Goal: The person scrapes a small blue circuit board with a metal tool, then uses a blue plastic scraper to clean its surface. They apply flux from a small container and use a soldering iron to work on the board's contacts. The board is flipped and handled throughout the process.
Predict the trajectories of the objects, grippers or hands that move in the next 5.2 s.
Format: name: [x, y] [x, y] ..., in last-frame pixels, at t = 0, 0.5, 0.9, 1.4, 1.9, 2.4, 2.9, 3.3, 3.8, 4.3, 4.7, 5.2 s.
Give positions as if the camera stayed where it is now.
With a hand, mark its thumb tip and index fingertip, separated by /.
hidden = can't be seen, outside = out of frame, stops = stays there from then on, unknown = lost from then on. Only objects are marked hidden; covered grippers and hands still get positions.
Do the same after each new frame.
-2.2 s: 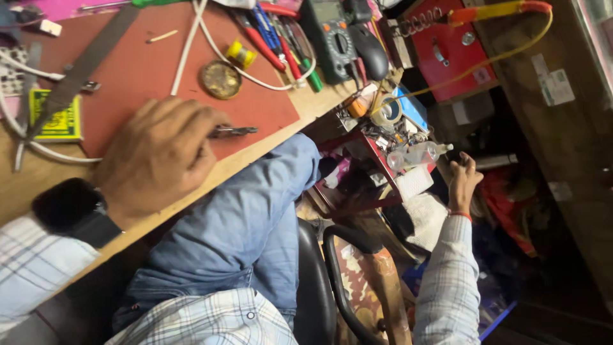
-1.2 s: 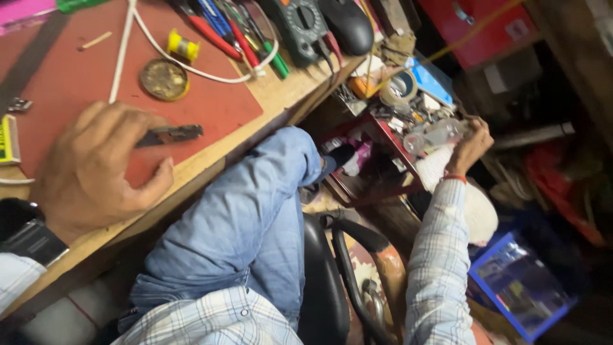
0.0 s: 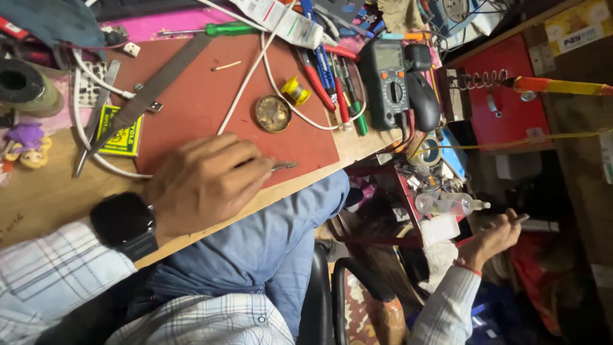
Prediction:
small blue circuit board: [276, 167] [294, 169] stops
small grey-headed scrubbing brush: [512, 221] [339, 193] [319, 188] [345, 180] [325, 188] [331, 197] [329, 192] [333, 191] [325, 190] [347, 181] [327, 192] [333, 189]
left hand: [260, 180]/[265, 165] [276, 188]/[273, 176] [279, 191]/[272, 186] [280, 192]/[274, 183] [273, 190]/[276, 180] [278, 191]/[274, 184] [280, 190]/[274, 183] [287, 189]/[275, 181] [285, 189]/[276, 181] [285, 189]/[277, 183] [283, 189]/[277, 179] [280, 192]/[278, 182]
right hand: [506, 212]/[512, 203] [339, 207]/[337, 182] [317, 193]/[316, 215] [338, 190]/[327, 204] [320, 196]/[312, 203] [328, 200]/[315, 210] [327, 200]/[323, 221] [330, 197]/[322, 214] [324, 198]/[323, 219] [341, 199]/[333, 212] [327, 197]/[326, 213] [335, 198]/[332, 219]

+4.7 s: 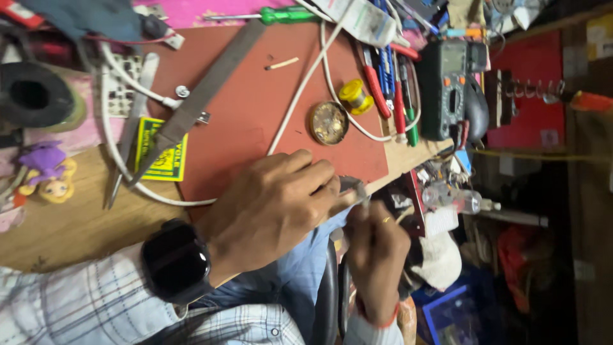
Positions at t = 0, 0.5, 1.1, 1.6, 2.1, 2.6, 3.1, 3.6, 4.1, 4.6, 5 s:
small blue circuit board: [346, 184] [345, 184] [346, 185] [346, 184] [346, 183] [345, 184] [346, 194] [349, 190] [353, 179] [330, 188] [327, 187]
small grey-headed scrubbing brush: [364, 201] [369, 198] [378, 204] [365, 199] [377, 197] [362, 200] [382, 197] [376, 214] [403, 197] [381, 191] [356, 190]
left hand: [334, 210]/[325, 195] [330, 211]/[325, 199] [329, 207]/[325, 193] [332, 206]/[325, 192] [327, 204]/[327, 190] [332, 208]/[325, 194] [324, 203]/[348, 162] [326, 204]/[324, 190] [332, 201]/[348, 181] [335, 206]/[335, 163] [323, 207]/[337, 136]
right hand: [364, 207]/[361, 223] [372, 208]/[366, 229] [372, 218]/[385, 191] [360, 209]/[369, 185] [372, 211]/[383, 185] [353, 213]/[366, 188] [370, 215]/[397, 184] [366, 225]/[391, 197] [392, 214]/[414, 186] [371, 208]/[392, 180] [349, 220]/[354, 185]

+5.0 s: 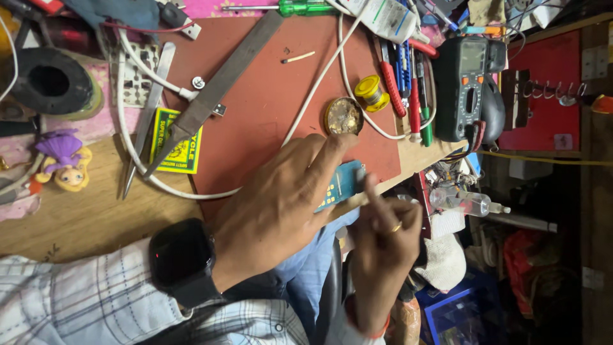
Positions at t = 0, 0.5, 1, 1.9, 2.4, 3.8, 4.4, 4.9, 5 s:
small grey-headed scrubbing brush: [367, 189] [355, 196] [356, 196] [339, 202] [338, 208] [335, 204] [337, 201] [339, 206] [339, 218]
left hand: [334, 205]/[352, 133] [338, 203]/[351, 132] [349, 198]/[345, 113] [325, 201]/[341, 120] [326, 201]/[336, 113] [319, 197]/[334, 119] [322, 200]/[336, 118] [322, 200]/[335, 113] [322, 200]/[333, 110]
right hand: [358, 218]/[365, 184] [354, 214]/[357, 185] [355, 207]/[355, 207] [340, 216]/[342, 196] [342, 222]/[341, 210] [337, 220]/[336, 202] [339, 222]/[341, 203] [342, 224]/[341, 212] [338, 230]/[341, 212]

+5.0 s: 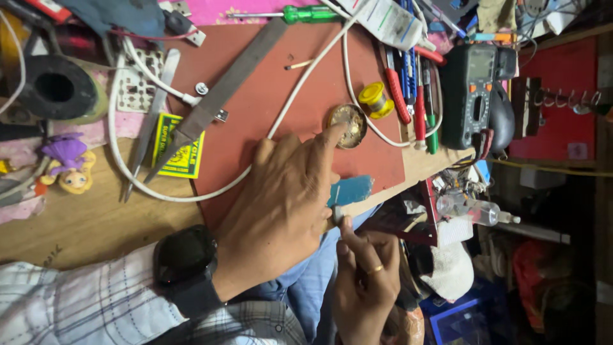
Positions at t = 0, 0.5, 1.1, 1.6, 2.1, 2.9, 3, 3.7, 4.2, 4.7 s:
small blue circuit board: [345, 192] [342, 190] [343, 190] [329, 195] [330, 194] [330, 195] [331, 194] [331, 195] [338, 193] [364, 204]
small grey-headed scrubbing brush: [341, 224] [360, 195] [356, 222] [376, 203] [323, 213] [326, 223] [327, 221] [354, 204] [340, 214] [445, 154]
left hand: [324, 206]/[337, 116] [329, 204]/[338, 115] [334, 209]/[337, 115] [314, 224]/[317, 135] [304, 212]/[308, 127] [300, 212]/[319, 134] [300, 218]/[318, 137] [309, 216]/[316, 160] [308, 218]/[319, 184] [332, 216]/[331, 197]
right hand: [340, 236]/[343, 218] [356, 212]/[354, 208] [356, 240]/[360, 227] [375, 224]/[379, 197] [340, 230]/[332, 202] [354, 248]/[332, 224] [355, 254]/[334, 224] [366, 231]/[362, 205] [354, 234]/[352, 210] [435, 175]/[458, 137]

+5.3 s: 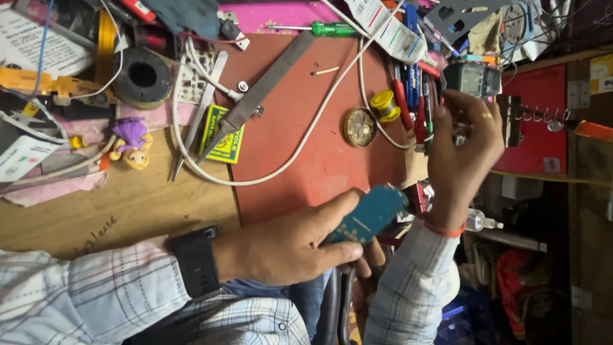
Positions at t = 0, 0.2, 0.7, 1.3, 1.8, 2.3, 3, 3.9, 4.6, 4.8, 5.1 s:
small blue circuit board: [366, 217] [355, 188] [353, 169] [351, 168] [347, 161] [341, 160] [337, 161] stops
blue plastic utility knife: [411, 84] [412, 64] [513, 136] [459, 209] [446, 222] [426, 207] [412, 203] [400, 203] stops
left hand: [360, 256]/[386, 213] [354, 234]/[374, 189] [340, 211]/[360, 192] [335, 208]/[364, 178] [335, 197]/[358, 170] [336, 187]/[351, 179] [316, 159]/[351, 160] [317, 151]/[340, 171] [318, 157]/[349, 162] [320, 156]/[350, 164] [319, 158]/[343, 169]
right hand: [438, 108]/[443, 96] [414, 88]/[426, 85] [528, 160]/[529, 164] [486, 231]/[481, 212] [466, 237]/[464, 218] [443, 228]/[444, 223] [414, 217]/[418, 210] [391, 208]/[402, 204] [391, 206]/[399, 205] stops

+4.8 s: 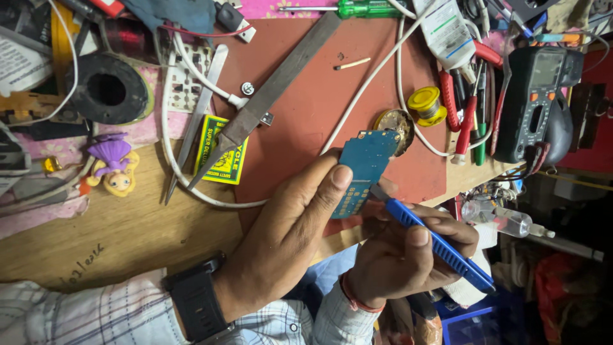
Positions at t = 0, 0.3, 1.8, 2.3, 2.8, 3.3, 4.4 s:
blue plastic utility knife: [439, 244] [437, 244] [422, 247] [427, 244] [424, 245] [413, 248] [432, 240]
right hand: [421, 227]/[434, 222] [422, 228]/[430, 225] [413, 223]/[422, 226] [415, 227]/[425, 226] [411, 228]/[420, 223] [408, 226]/[415, 224] [418, 220]/[428, 216]

